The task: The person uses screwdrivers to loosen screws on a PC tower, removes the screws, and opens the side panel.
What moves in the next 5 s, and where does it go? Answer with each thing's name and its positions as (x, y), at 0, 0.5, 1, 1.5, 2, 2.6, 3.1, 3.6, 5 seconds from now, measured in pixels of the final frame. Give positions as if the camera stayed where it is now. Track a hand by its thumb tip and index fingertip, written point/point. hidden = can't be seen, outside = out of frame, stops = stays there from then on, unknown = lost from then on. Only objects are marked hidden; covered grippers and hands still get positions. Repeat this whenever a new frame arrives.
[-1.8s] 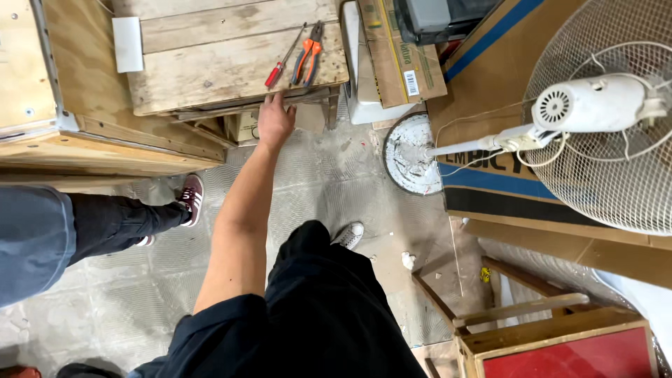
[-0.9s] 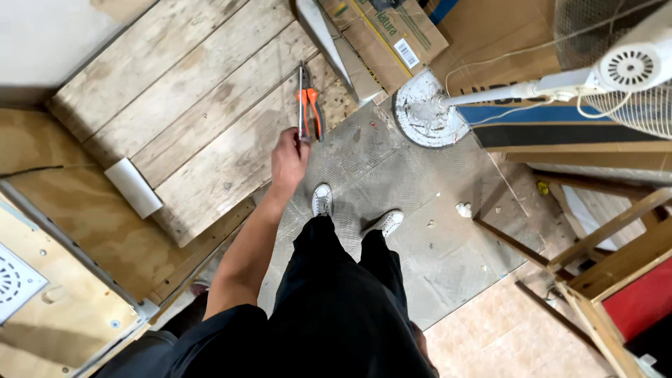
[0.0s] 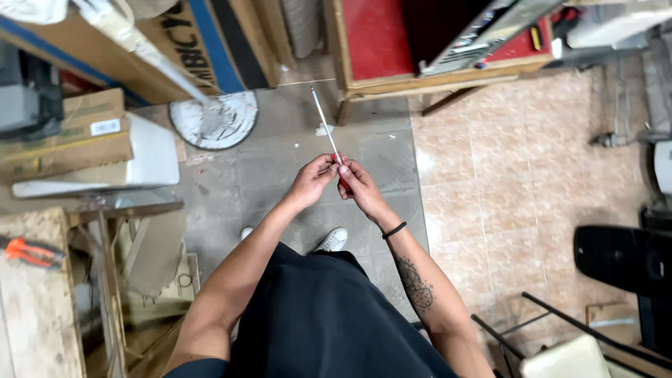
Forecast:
long screwdriver with translucent red handle: (332, 142) (441, 115) (443, 68) (444, 64) (444, 66) (444, 65) (446, 67) (444, 67) (448, 62)
left hand: (338, 164)/(342, 158) (422, 114)/(415, 98) (437, 65)/(428, 42) (434, 57)/(418, 35) (433, 60)/(423, 35) (435, 58)/(425, 33) (431, 60)/(422, 35) (432, 59)/(424, 36) (420, 51)/(419, 38)
right hand: (344, 165)/(334, 169) (440, 135)/(428, 132) (442, 100)/(429, 101) (449, 91)/(436, 95) (449, 92)/(437, 96) (449, 92)/(437, 93) (450, 91)/(437, 93) (450, 93)/(437, 94) (447, 85)/(441, 85)

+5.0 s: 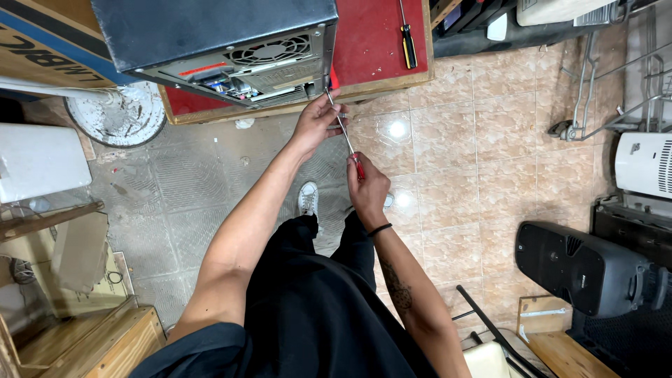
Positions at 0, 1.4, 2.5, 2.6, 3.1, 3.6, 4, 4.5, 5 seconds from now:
long screwdriver with translucent red handle: (346, 139) (343, 136) (347, 133) (346, 134) (343, 135) (342, 142) (348, 133) (341, 138) (389, 183)
left hand: (336, 106)/(340, 88) (340, 107)/(342, 88) (339, 105)/(343, 90) (337, 104)/(343, 91) (336, 101)/(341, 90) (334, 97)/(341, 88) (329, 88)/(340, 85) (322, 91)/(335, 93) (372, 83)/(378, 71)
right hand: (350, 158)/(347, 154) (350, 160)/(342, 154) (349, 157)/(357, 154) (350, 156)/(360, 154) (347, 155)/(354, 153) (347, 156)/(352, 151) (351, 155)/(364, 151) (347, 162)/(354, 157) (388, 202)/(394, 190)

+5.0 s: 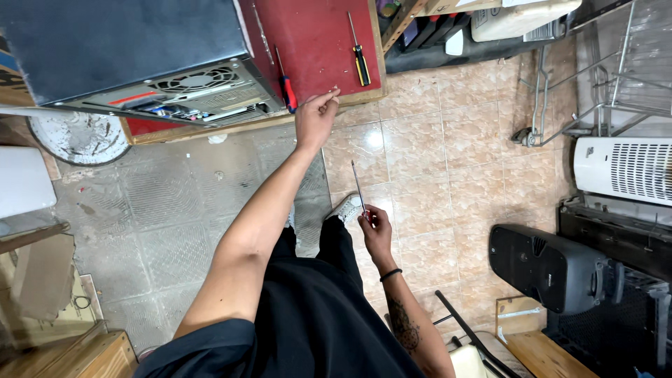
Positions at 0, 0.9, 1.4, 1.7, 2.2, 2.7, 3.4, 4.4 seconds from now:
long screwdriver with translucent red handle: (360, 196) (385, 171) (310, 161) (292, 156) (281, 189) (189, 2) (157, 6) (122, 51)
red and blue screwdriver: (286, 83) (286, 83) (286, 83) (286, 83) (286, 83) (286, 83) (286, 83) outside
left hand: (336, 102)/(340, 90) (356, 134)/(352, 131) (314, 170)/(320, 167) (289, 167)/(293, 162) (248, 196)/(270, 178) (158, 11)/outside (137, 21)/outside (262, 227)/(262, 226)
right hand: (360, 215)/(365, 203) (388, 191)/(391, 179) (330, 178)/(326, 168) (310, 116)/(311, 109) (290, 114)/(301, 106) (296, 107)/(302, 96) (310, 117)/(308, 102) outside

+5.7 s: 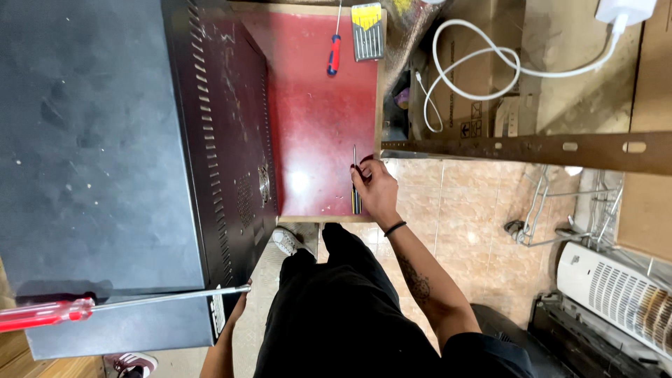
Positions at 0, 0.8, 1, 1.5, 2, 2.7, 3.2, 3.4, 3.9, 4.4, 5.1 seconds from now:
red and blue screwdriver: (335, 45) (335, 45) (335, 45) (335, 45) (327, 47) (361, 43) (356, 41) (355, 42) (355, 53) stops
black and yellow screwdriver: (355, 183) (357, 142) (353, 82) (345, 40) (347, 48) stops
left hand: (259, 277)/(256, 271) (236, 279)/(234, 274) (238, 288)/(236, 292) (251, 293)/(252, 288) (251, 283)/(255, 283) (256, 277)/(256, 272) (254, 279)/(254, 277) (253, 279)/(254, 275) (254, 277)/(253, 274) (249, 280)/(247, 273) (232, 300)/(232, 293)
right hand: (352, 166)/(361, 165) (347, 158)/(359, 149) (347, 97)/(357, 96) (335, 52)/(353, 41) (317, 74)/(325, 57) (356, 70)/(356, 46) (348, 70)/(357, 50) (346, 70)/(355, 50) (362, 97)/(365, 81) (338, 200)/(334, 188) (334, 190)/(337, 187)

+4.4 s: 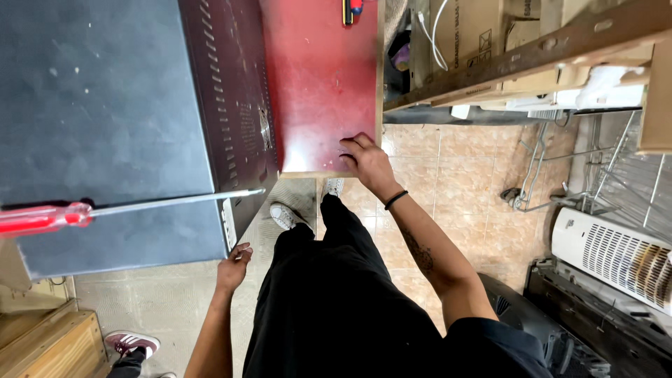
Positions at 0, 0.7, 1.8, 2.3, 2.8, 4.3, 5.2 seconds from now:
long screwdriver with translucent red handle: (108, 211) (108, 211) (108, 211) (108, 211) (108, 211) (94, 147) (168, 170)
left hand: (252, 248)/(249, 242) (235, 269)/(234, 263) unknown
right hand: (341, 157)/(337, 144) (336, 150)/(339, 147) (558, 80)/(568, 76) (590, 21)/(599, 8) (607, 46)/(614, 25) (111, 140)/(113, 105) (199, 143)/(166, 139)

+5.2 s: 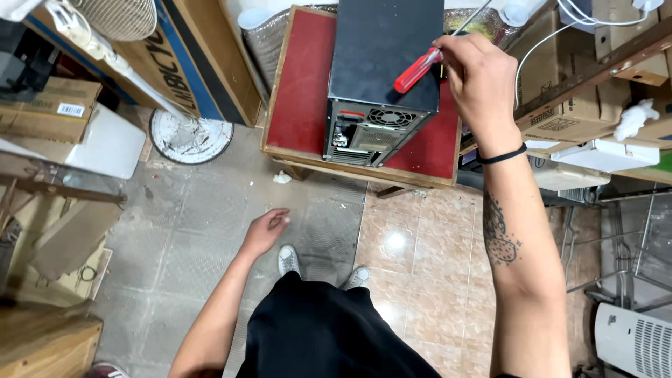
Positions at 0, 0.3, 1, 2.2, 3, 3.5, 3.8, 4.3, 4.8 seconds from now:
long screwdriver with translucent red handle: (439, 51) (392, 48) (388, 36) stops
black vented PC side panel: hidden hidden hidden (415, 85) (418, 86) (442, 98) (437, 99) (415, 83) (413, 74)
left hand: (288, 221)/(290, 212) (245, 247)/(246, 244) (391, 66)/(383, 19) (396, 54)/(380, 16) (396, 53)/(377, 20) (396, 53)/(381, 15) stops
right hand: (445, 51)/(436, 42) (392, 50)/(389, 45) (441, 83)/(443, 45) (386, 126)/(419, 88) (389, 137)/(402, 121) (430, 142)/(439, 162) (427, 143)/(438, 167) (386, 147)/(409, 119) (399, 133)/(400, 105)

